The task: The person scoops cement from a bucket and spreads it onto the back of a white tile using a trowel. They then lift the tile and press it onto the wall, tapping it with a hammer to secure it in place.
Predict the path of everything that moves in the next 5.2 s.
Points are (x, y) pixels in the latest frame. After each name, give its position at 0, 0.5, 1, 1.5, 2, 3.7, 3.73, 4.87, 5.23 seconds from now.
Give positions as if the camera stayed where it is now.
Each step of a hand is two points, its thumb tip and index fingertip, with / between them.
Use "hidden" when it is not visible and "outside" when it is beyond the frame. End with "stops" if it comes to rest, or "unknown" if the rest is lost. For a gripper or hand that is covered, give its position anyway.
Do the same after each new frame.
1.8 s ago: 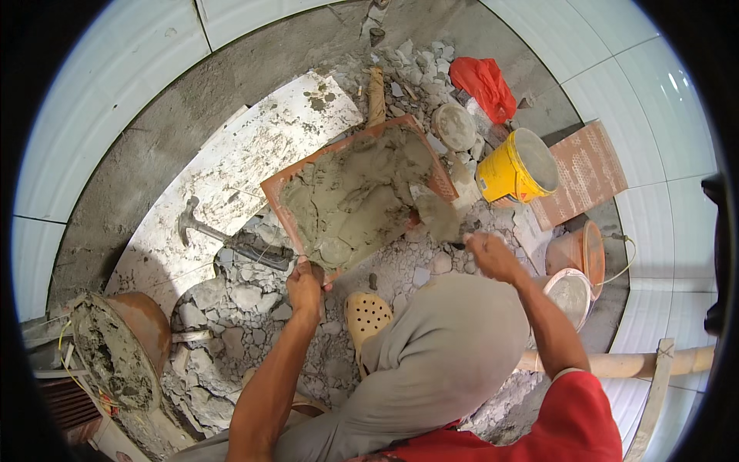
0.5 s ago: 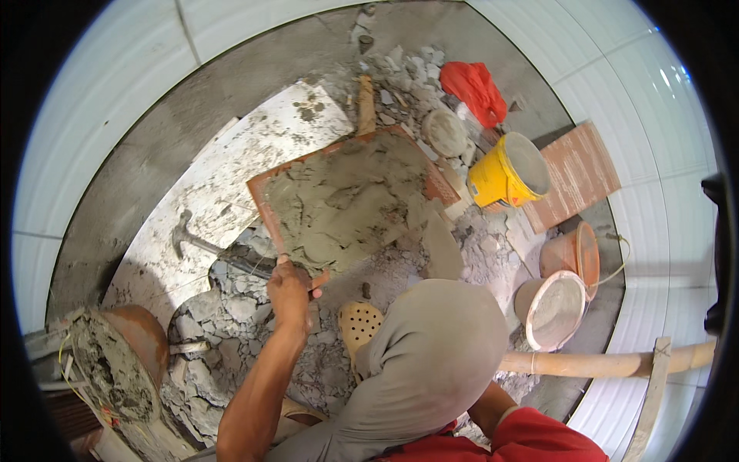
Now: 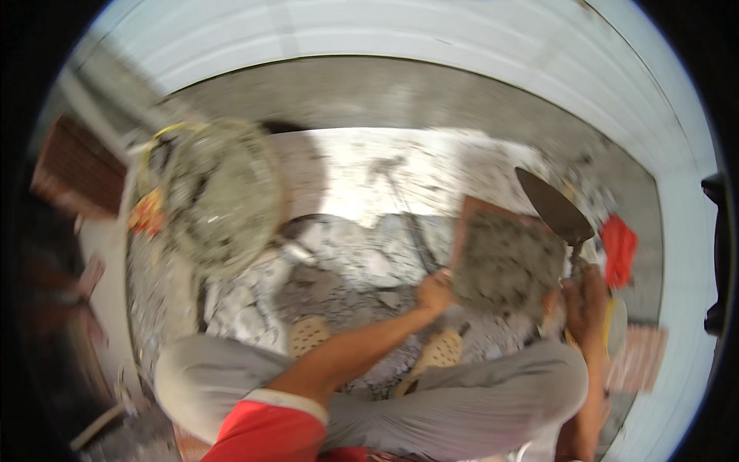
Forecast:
wooden-handled trowel: (566, 225) (230, 138) (187, 156) (194, 157) (223, 210) (604, 297) (602, 298) (539, 326) (551, 334)
left hand: (447, 276)/(442, 286) (460, 268)/(459, 292) (469, 276)/(460, 289) (473, 282)/(468, 288) (475, 275)/(472, 288) (435, 279)/(439, 286) (434, 279)/(438, 285) (431, 273)/(431, 286) (431, 271)/(431, 285)
right hand: (570, 278)/(582, 262) (279, 140)/(286, 134) (213, 151)/(219, 151) (227, 156)/(223, 147) (249, 227)/(260, 210) (592, 350)/(602, 336) (583, 352)/(594, 341) (537, 344)/(537, 352) (557, 350)/(545, 360)

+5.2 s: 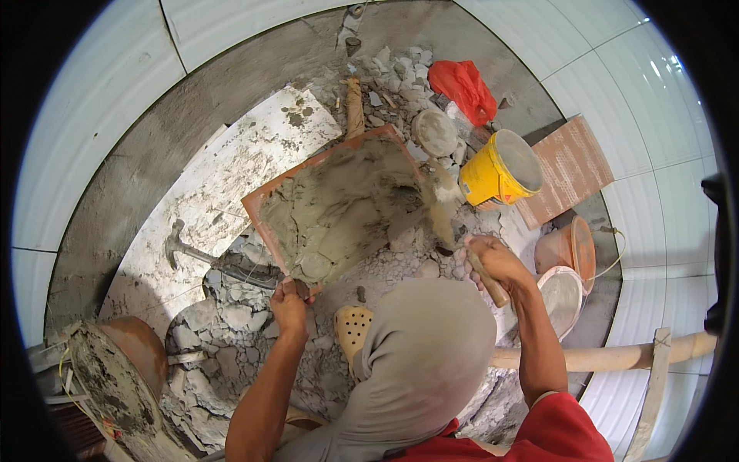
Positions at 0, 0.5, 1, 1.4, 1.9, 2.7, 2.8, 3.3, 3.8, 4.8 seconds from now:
wooden-handled trowel: (446, 229) (419, 219) (403, 228) (348, 225) (323, 222) (309, 211) (309, 219) (323, 205) (357, 226) (374, 226)
left hand: (288, 276)/(298, 287) (289, 275)/(300, 282) (291, 276)/(302, 282) (295, 274)/(305, 281) (295, 274)/(306, 276) (300, 275)/(311, 276) (299, 276)/(310, 278) (297, 275)/(309, 277) (297, 276)/(307, 278) (292, 275)/(303, 284)
right hand: (465, 239)/(462, 256) (436, 234)/(435, 249) (420, 247)/(426, 253) (365, 241)/(367, 261) (348, 228)/(364, 230) (334, 215)/(346, 209) (332, 214)/(349, 210) (345, 202)/(367, 202) (382, 239)/(395, 235) (402, 226)/(418, 240)

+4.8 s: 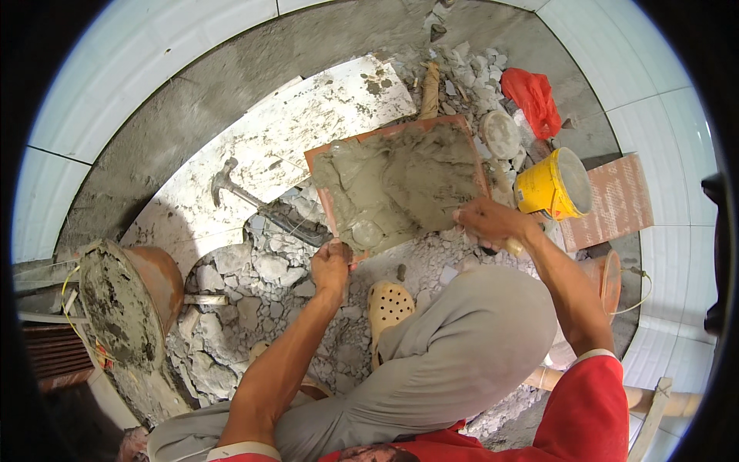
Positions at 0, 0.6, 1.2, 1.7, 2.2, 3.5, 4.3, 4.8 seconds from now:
white tile with mortar-coated terracotta back: (397, 185) (396, 186) (397, 182) (400, 182) (398, 180) (414, 204) (403, 185) (405, 200)
wooden-handled trowel: (432, 208) (422, 229) (493, 211) (489, 232) (471, 165) (113, 254) (134, 302) (134, 302)
left hand: (336, 239)/(346, 250) (336, 238)/(344, 249) (332, 240)/(342, 251) (331, 240)/(340, 252) (333, 240)/(342, 250) (354, 234)/(360, 237) (337, 234)/(346, 241) (335, 243)/(344, 245)
right hand: (460, 214)/(471, 232) (453, 248)/(462, 243) (503, 232)/(510, 236) (504, 244)/(498, 264) (484, 184)/(489, 194) (134, 250)/(113, 233) (480, 129)/(482, 134) (475, 187)/(475, 192)

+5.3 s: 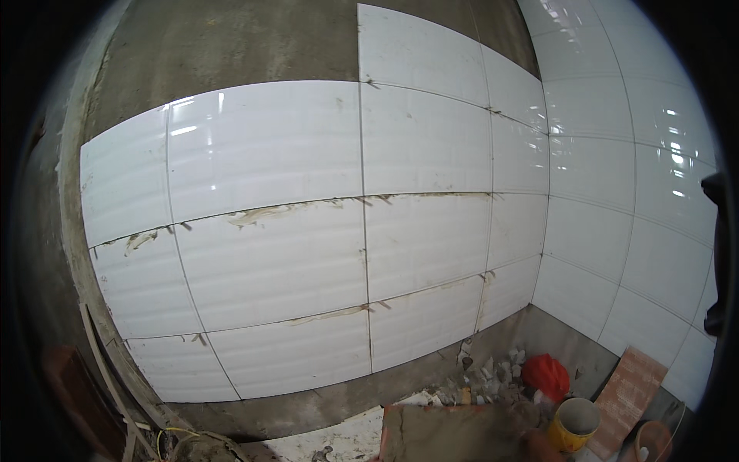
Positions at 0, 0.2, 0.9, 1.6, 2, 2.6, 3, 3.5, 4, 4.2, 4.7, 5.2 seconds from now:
white tile with mortar-coated terracotta back: (453, 437) (459, 390) (324, 57) (280, 40) (283, 41) (292, 65) (293, 69) (301, 71) (297, 76) (298, 76) (289, 71) (281, 74)
left hand: (381, 459)/(392, 457) (368, 411)/(385, 405) (152, 109)/(171, 141) (117, 80)/(118, 125) (158, 56)/(162, 102) (184, 69)/(181, 119) (190, 70)/(186, 120) (191, 78)/(190, 123) (193, 83)/(191, 125) (195, 82)/(192, 124) (196, 85)/(195, 123) (206, 84)/(196, 120)
right hand: (528, 429)/(523, 431) (548, 391)/(537, 390) (521, 68)/(508, 96) (431, 41)/(430, 52) (393, 36)/(389, 45) (383, 59)/(384, 72) (383, 64)/(384, 78) (375, 59)/(381, 76) (371, 62)/(388, 76) (373, 62)/(390, 76) (378, 57)/(396, 55) (382, 52)/(386, 44)

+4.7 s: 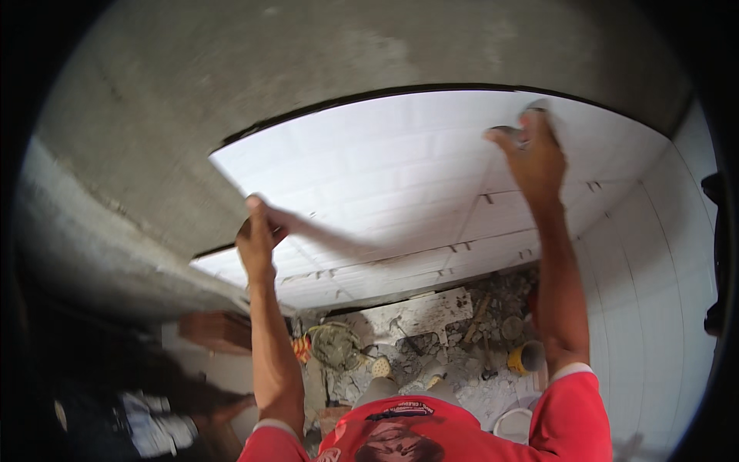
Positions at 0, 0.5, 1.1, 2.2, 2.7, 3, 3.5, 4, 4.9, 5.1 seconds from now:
white tile with mortar-coated terracotta back: (369, 173) (362, 184) (387, 173) (397, 166) (409, 242) (424, 290) (412, 383) (375, 387) (375, 381) (382, 373)
wooden-handled trowel: hidden (360, 341) (360, 341) (360, 341) (360, 341) (360, 341) (360, 341) (360, 341) (393, 319) (412, 314)
left hand: (252, 200)/(273, 218) (263, 192)/(274, 218) (271, 190)/(279, 211) (328, 204)/(386, 219) (342, 221)/(390, 209) (356, 278)/(392, 241) (369, 372)/(375, 344) (351, 378)/(350, 360) (339, 371)/(342, 357) (352, 366)/(358, 352)
right hand: (492, 130)/(518, 123) (499, 114)/(509, 88) (507, 104)/(510, 90) (507, 122)/(513, 105) (535, 252)/(542, 247) (539, 317)/(544, 317) (494, 387)/(491, 381) (407, 324)/(409, 323) (415, 321)/(410, 313) (425, 336)/(421, 326)

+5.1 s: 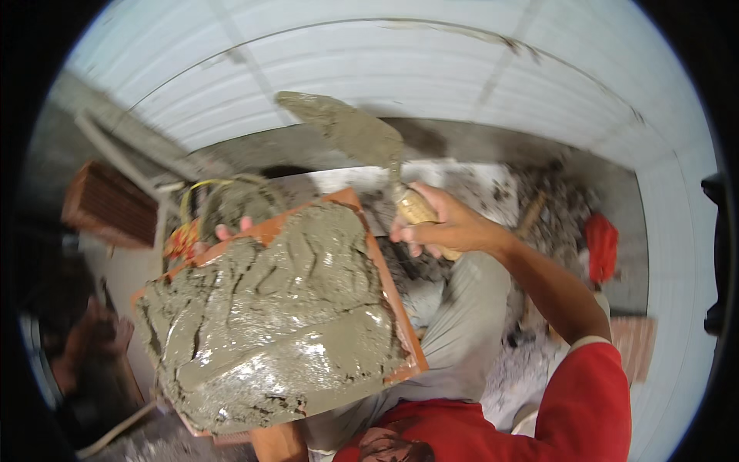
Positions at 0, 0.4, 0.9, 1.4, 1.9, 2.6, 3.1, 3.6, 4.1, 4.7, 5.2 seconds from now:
white tile with mortar-coated terracotta back: (277, 318) (319, 332) (399, 333) (414, 327) (414, 325) (419, 343) (420, 342) (420, 338) (424, 334) (423, 330) (424, 326)
wooden-handled trowel: (372, 143) (524, 353) (537, 360) (529, 320) (525, 334) (442, 381) (426, 413) (459, 392) (434, 434) (485, 409) (455, 410)
left hand: (209, 287)/(218, 250) (230, 311)/(255, 284) (316, 292)/(343, 283) (325, 301)/(346, 300) (325, 300)/(349, 301) (343, 317)/(358, 310) (345, 314)/(366, 312) (345, 311)/(366, 309) (347, 310)/(366, 306) (347, 309)/(365, 305) (343, 302)/(360, 300)
right hand: (403, 234)/(397, 208) (461, 356)/(470, 321) (487, 366)/(500, 353) (492, 345)/(509, 328) (495, 357)/(513, 348) (413, 397)/(433, 392) (405, 432)/(415, 428) (446, 415)/(427, 414) (421, 454)/(414, 456) (484, 425)/(491, 429) (451, 430)/(437, 434)

